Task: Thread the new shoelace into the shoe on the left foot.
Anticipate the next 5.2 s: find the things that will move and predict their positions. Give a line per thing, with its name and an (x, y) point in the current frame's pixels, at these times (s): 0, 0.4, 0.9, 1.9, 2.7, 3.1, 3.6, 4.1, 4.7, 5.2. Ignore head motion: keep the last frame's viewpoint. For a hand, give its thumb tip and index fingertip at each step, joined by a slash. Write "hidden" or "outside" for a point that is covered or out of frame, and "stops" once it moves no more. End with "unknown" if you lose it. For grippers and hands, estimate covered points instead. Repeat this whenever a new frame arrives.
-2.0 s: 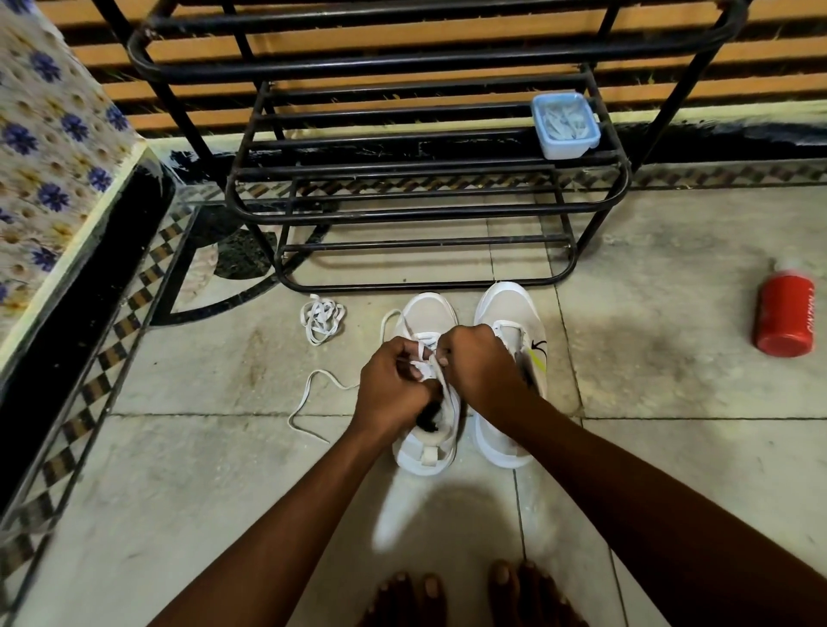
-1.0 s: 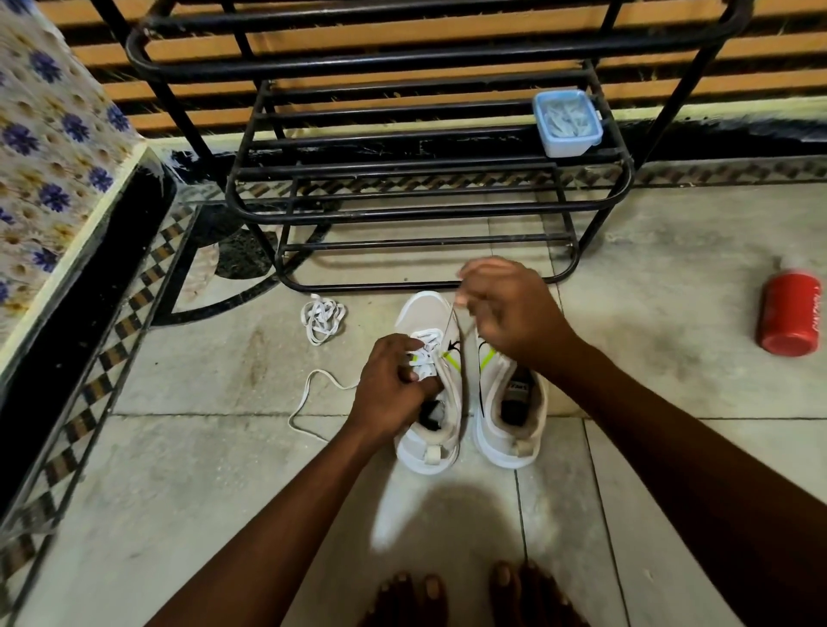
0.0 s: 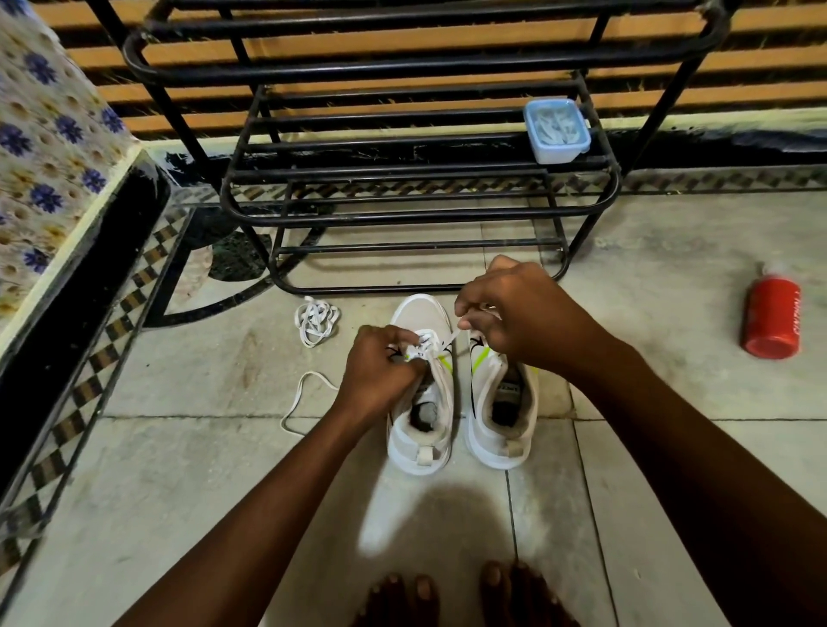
white shoelace: (433, 345) (462, 304) (438, 310) (419, 343) (401, 356) (400, 357) (405, 355) (412, 349) (390, 348) (394, 352)
left hand: (426, 364)/(421, 340) (458, 311)/(460, 313) (410, 299)/(413, 304) (420, 388)/(410, 376) (400, 378)/(401, 377) (400, 382)/(401, 374) (405, 377)/(403, 366) (403, 370)/(405, 368) (334, 306)/(341, 311) (362, 322)/(369, 335)
right hand: (463, 323)/(458, 317) (493, 302)/(489, 307) (552, 354)/(551, 370) (452, 348)/(446, 350) (422, 365)/(421, 370) (412, 371)/(407, 373) (413, 365)/(412, 353) (428, 379)/(433, 373) (438, 406)/(437, 399) (444, 423)/(439, 403)

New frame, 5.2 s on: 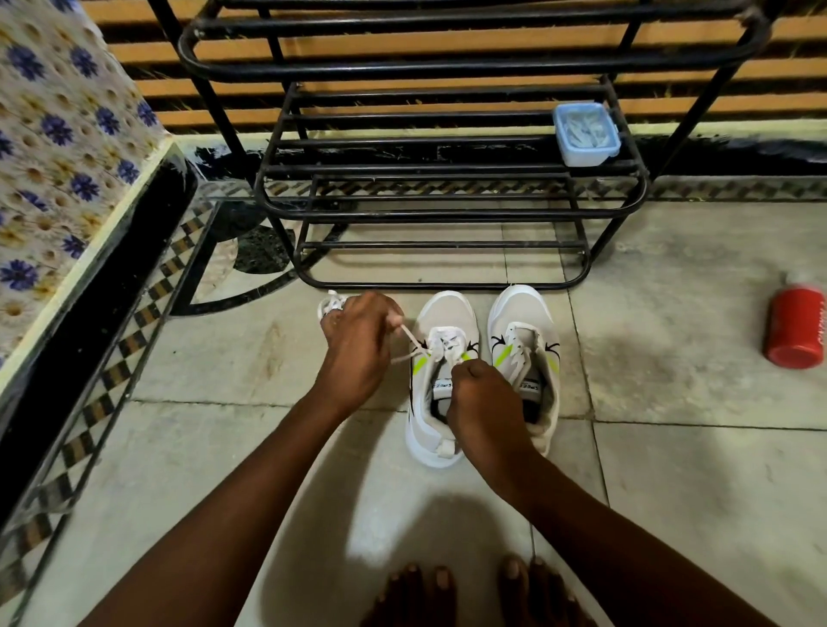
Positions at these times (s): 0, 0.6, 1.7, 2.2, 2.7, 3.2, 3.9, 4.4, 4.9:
white shoelace: (420, 346) (416, 357) (431, 344) (422, 328) (431, 339) (444, 337) (448, 339) stops
left hand: (390, 316)/(396, 329) (379, 347)/(377, 325) (403, 289)/(409, 291) (335, 352)/(340, 359) (412, 353)/(406, 354) (447, 364)/(443, 362) (445, 371)/(443, 378) (449, 373)/(444, 373) (450, 367)/(449, 366)
right hand: (464, 419)/(460, 399) (465, 423)/(461, 399) (422, 309)/(426, 288) (465, 287)/(469, 302) (445, 363)/(455, 334) (474, 366)/(472, 348) (475, 371)/(474, 351) (478, 371)/(476, 353) (467, 373)/(470, 355)

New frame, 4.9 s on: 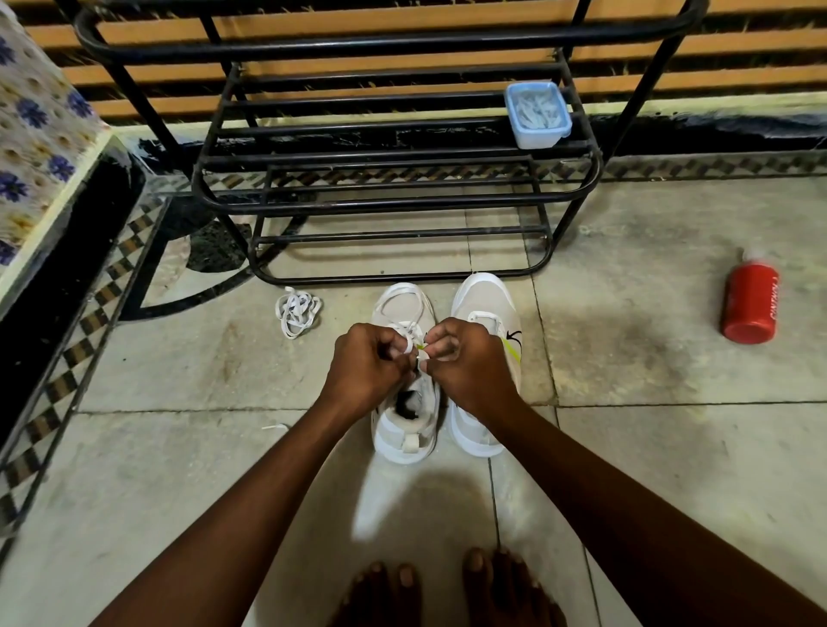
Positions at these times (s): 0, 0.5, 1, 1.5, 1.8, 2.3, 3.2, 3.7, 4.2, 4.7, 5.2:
left hand: (409, 361)/(407, 360) (393, 373)/(396, 373) (395, 372)/(396, 374) (401, 368)/(408, 370) (393, 365)/(403, 366) (395, 376)/(402, 381) (399, 371)/(404, 375) (395, 377)/(398, 378) (406, 370)/(405, 357) (415, 380)/(393, 358) (411, 381)/(392, 358)
right hand: (426, 366)/(428, 347) (428, 370)/(431, 349) (431, 365)/(430, 348) (423, 368)/(432, 346) (430, 361)/(433, 345) (417, 371)/(431, 347) (427, 365)/(422, 337) (429, 366)/(427, 340) (435, 355)/(422, 357) (465, 319)/(459, 314) (437, 328)/(440, 336)

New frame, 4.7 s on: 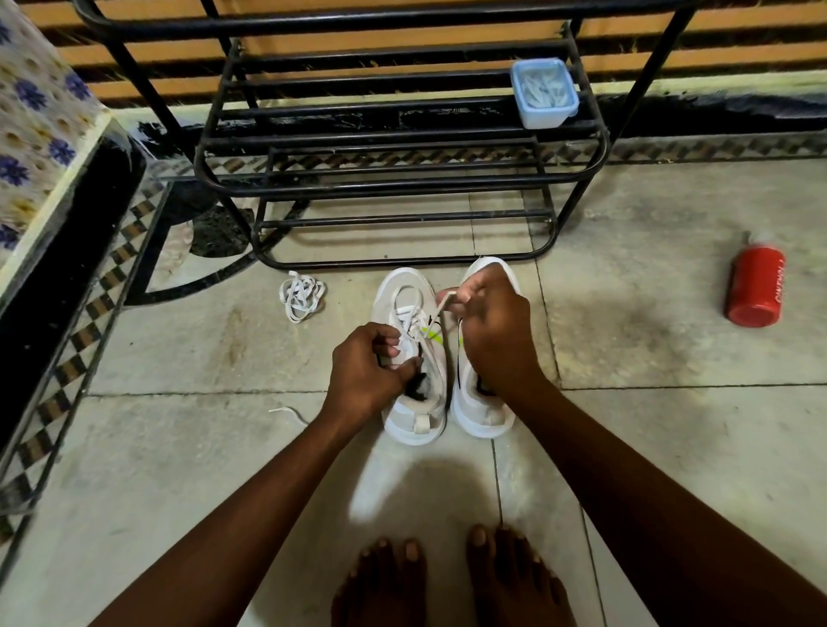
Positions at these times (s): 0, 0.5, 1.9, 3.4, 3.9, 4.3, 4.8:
white shoelace: (420, 321) (411, 323) (404, 321) (396, 301) (391, 275) (394, 267) (393, 263)
left hand: (419, 363)/(397, 341) (415, 363)/(397, 342) (386, 326)/(373, 331) (320, 139)/(350, 173) (331, 93)/(349, 106) (366, 73)/(361, 94) (375, 75)/(371, 86)
right hand: (470, 301)/(463, 296) (442, 311)/(444, 318) (423, 353)/(433, 354) (442, 133)/(424, 136) (441, 88)/(445, 68) (420, 88)/(451, 51) (403, 89)/(442, 59)

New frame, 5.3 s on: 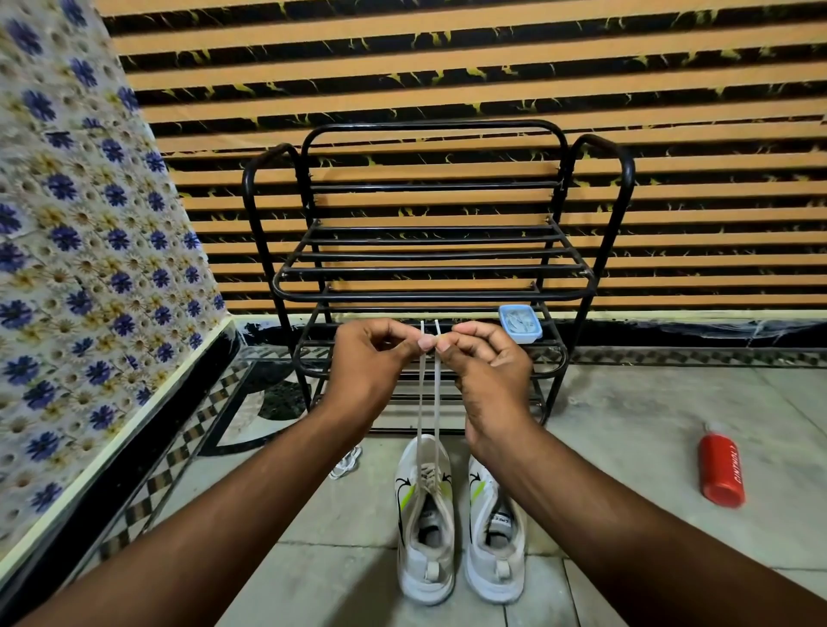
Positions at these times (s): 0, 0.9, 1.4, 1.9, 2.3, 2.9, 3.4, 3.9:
white shoelace: (429, 420) (425, 468) (424, 498) (430, 484) (422, 479) (392, 500) (400, 504) (429, 463)
left hand: (429, 337)/(427, 340) (401, 413)/(401, 414) (403, 520)/(413, 503) (410, 480)/(417, 483) (417, 470)/(424, 463) (382, 466)/(372, 479) (394, 447)/(386, 463) (421, 440)/(422, 453)
right hand: (437, 342)/(454, 332) (468, 410)/(465, 404) (424, 502)/(427, 484) (441, 485)/(444, 474) (430, 488)/(435, 483) (407, 497)/(401, 482) (399, 483)/(421, 490) (445, 438)/(437, 440)

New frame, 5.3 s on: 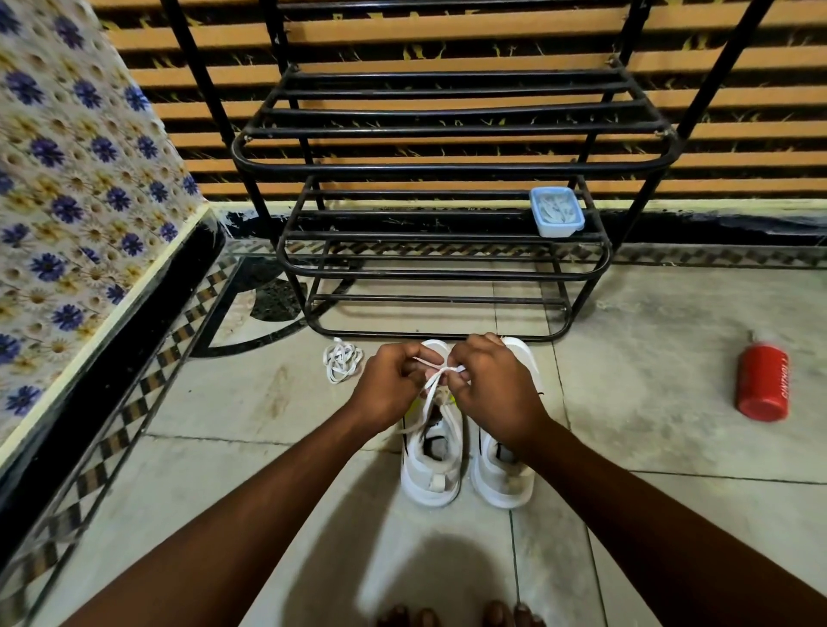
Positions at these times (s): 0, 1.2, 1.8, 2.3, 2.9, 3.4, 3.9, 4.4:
white shoelace: (437, 375) (433, 393) (431, 404) (430, 407) (430, 407) (431, 402) (441, 384) (435, 385)
left hand: (417, 376)/(440, 368) (376, 382)/(376, 386) (339, 408)/(347, 410) (340, 413)/(345, 415) (342, 412)/(344, 415) (369, 390)/(374, 394) (430, 370)/(436, 370) (444, 394)/(436, 376)
right hand: (451, 375)/(452, 370) (488, 387)/(514, 391) (510, 412)/(522, 409) (516, 415)/(523, 406) (513, 411)/(522, 409) (490, 397)/(500, 412) (465, 372)/(456, 370) (449, 389)/(448, 384)

